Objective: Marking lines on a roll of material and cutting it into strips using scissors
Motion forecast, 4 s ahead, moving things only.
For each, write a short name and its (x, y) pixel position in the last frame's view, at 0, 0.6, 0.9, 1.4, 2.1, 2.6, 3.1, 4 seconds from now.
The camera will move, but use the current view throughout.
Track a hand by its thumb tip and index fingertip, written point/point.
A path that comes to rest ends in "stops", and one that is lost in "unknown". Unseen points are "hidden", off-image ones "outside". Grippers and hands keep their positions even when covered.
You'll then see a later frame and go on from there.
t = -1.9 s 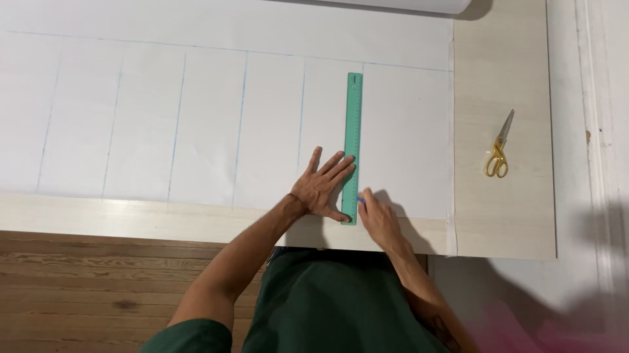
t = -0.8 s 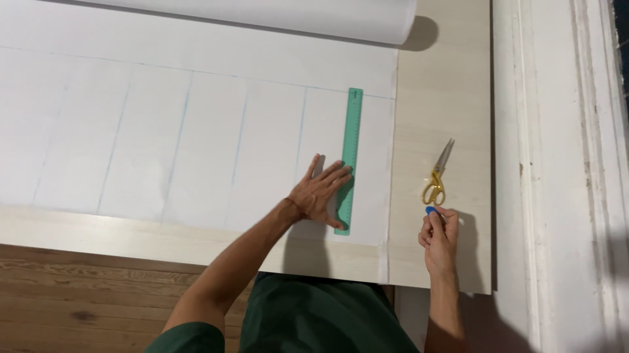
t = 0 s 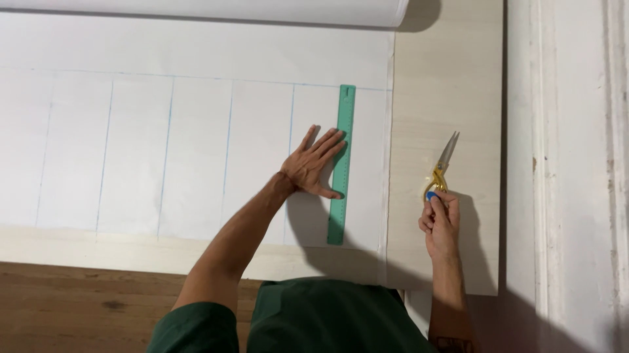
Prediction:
round blue tailor's chalk: (430, 196) (420, 194) (417, 189) (406, 163) (362, 91) (358, 107) (360, 101) (350, 219)
right hand: (435, 197)/(438, 193) (424, 195)/(427, 192) (421, 189)/(424, 186) (410, 162)/(415, 158) (361, 91)/(364, 89) (355, 107)/(358, 104) (354, 102)/(357, 101) (346, 222)/(351, 221)

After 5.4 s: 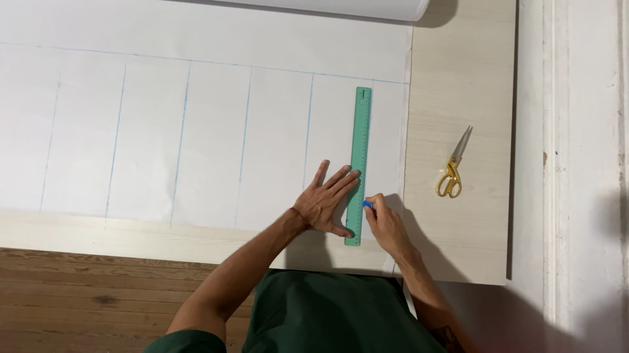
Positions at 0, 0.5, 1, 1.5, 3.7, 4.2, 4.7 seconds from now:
green plastic ruler: (359, 166) (359, 167) (361, 166) (358, 164) (452, 136) stops
round blue tailor's chalk: (368, 204) (367, 204) (365, 239) (390, 184) (436, 213) stops
gold-handled scissors: (454, 164) (454, 164) (454, 164) (454, 164) (504, 176) (454, 151) (460, 98)
left hand: (353, 238)/(360, 179) (352, 239)/(359, 180) (353, 237)/(359, 179) (349, 239)/(355, 180) (429, 212)/(428, 203) (412, 163)/(403, 153) (405, 127)/(399, 129)
right hand: (367, 208)/(367, 203) (366, 207)/(366, 204) (361, 242)/(362, 239) (389, 188)/(391, 183) (476, 202)/(472, 195) (459, 166)/(455, 183) (463, 109)/(472, 120)

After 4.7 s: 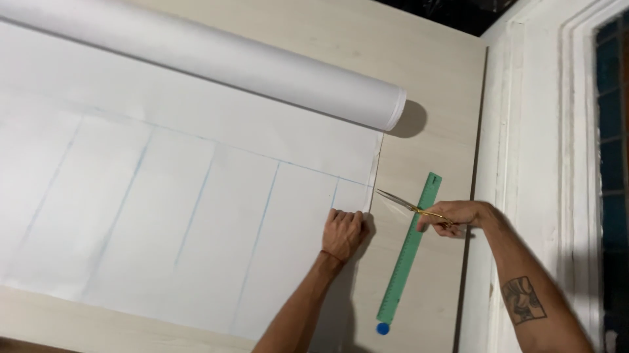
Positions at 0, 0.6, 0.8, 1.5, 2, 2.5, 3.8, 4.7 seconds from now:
gold-handled scissors: (418, 210) (397, 189) (395, 187) (388, 185) (385, 186) (381, 186) (362, 180) (346, 175)
right hand: (419, 221)/(427, 232) (406, 206)/(419, 206) (404, 206)/(417, 204) (400, 203)/(411, 201) (396, 202)/(410, 201) (393, 202)/(407, 199) (373, 194)/(387, 195) (355, 188)/(372, 189)

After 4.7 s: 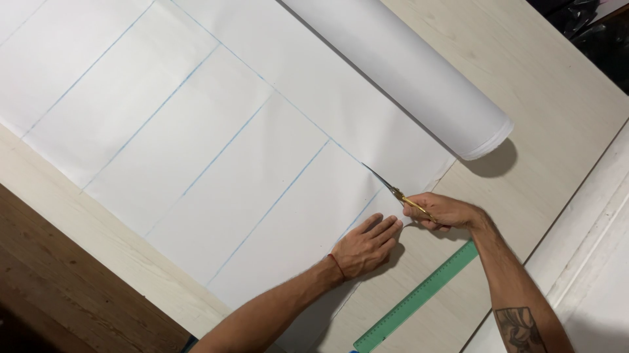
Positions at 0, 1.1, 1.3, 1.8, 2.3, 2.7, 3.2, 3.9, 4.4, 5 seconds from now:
gold-handled scissors: (397, 193) (378, 177) (375, 174) (366, 164) (356, 156) (353, 155) (349, 154) (336, 144) (324, 133) (312, 124)
left hand: (392, 250)/(389, 242) (390, 250)/(395, 237) (390, 251)/(394, 237) (392, 253)/(396, 235) (392, 254)/(397, 234) (381, 251)/(379, 244) (277, 214)/(306, 181) (277, 213)/(305, 182) (275, 212)/(304, 181) (272, 211)/(302, 181)
right hand: (398, 209)/(415, 219) (381, 193)/(402, 195) (378, 190)/(396, 195) (368, 180)/(387, 184) (357, 172)/(377, 176) (353, 168)/(372, 173) (347, 170)/(369, 173) (334, 161)/(358, 162) (322, 150)/(346, 151) (311, 139)/(332, 141)

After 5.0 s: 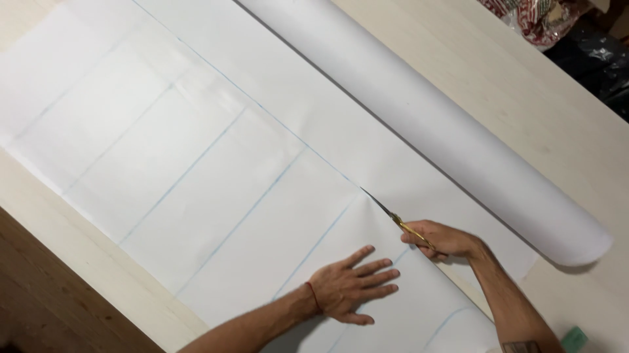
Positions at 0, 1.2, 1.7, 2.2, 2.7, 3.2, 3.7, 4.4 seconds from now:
gold-handled scissors: (396, 219) (373, 198) (363, 190) (353, 182) (345, 177) (335, 167) (333, 163) (325, 158)
left hand: (373, 322)/(397, 286) (367, 318)/(393, 288) (370, 303)/(392, 289) (369, 302)/(391, 289) (367, 307)/(392, 291) (369, 302)/(393, 290) (371, 298)/(391, 285) (365, 298)/(387, 291)
right hand: (398, 236)/(418, 238) (375, 215)/(398, 217) (365, 207)/(388, 208) (354, 197)/(378, 199) (345, 192)/(369, 194) (334, 182)/(359, 185) (327, 175)/(351, 179) (326, 171)/(347, 175)

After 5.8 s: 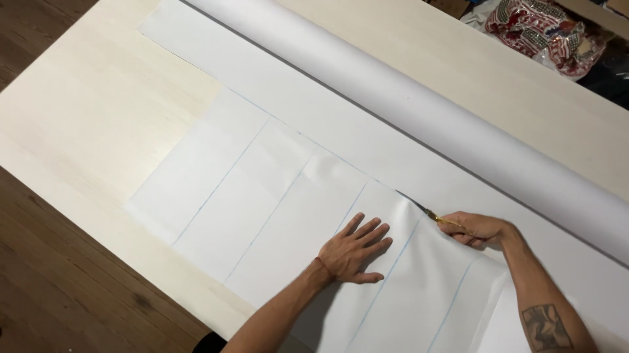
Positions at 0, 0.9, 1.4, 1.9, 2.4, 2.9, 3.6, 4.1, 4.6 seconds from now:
gold-handled scissors: (431, 215) (427, 212) (426, 213) (422, 210) (417, 206) (411, 200) (402, 194) (394, 189) (384, 182)
right hand: (435, 227)/(446, 235) (432, 224)/(445, 231) (431, 227)/(438, 235) (428, 224)/(439, 230) (423, 220)/(433, 227) (415, 213)/(426, 220) (404, 206)/(414, 213) (399, 202)/(407, 208) (387, 195)/(407, 195)

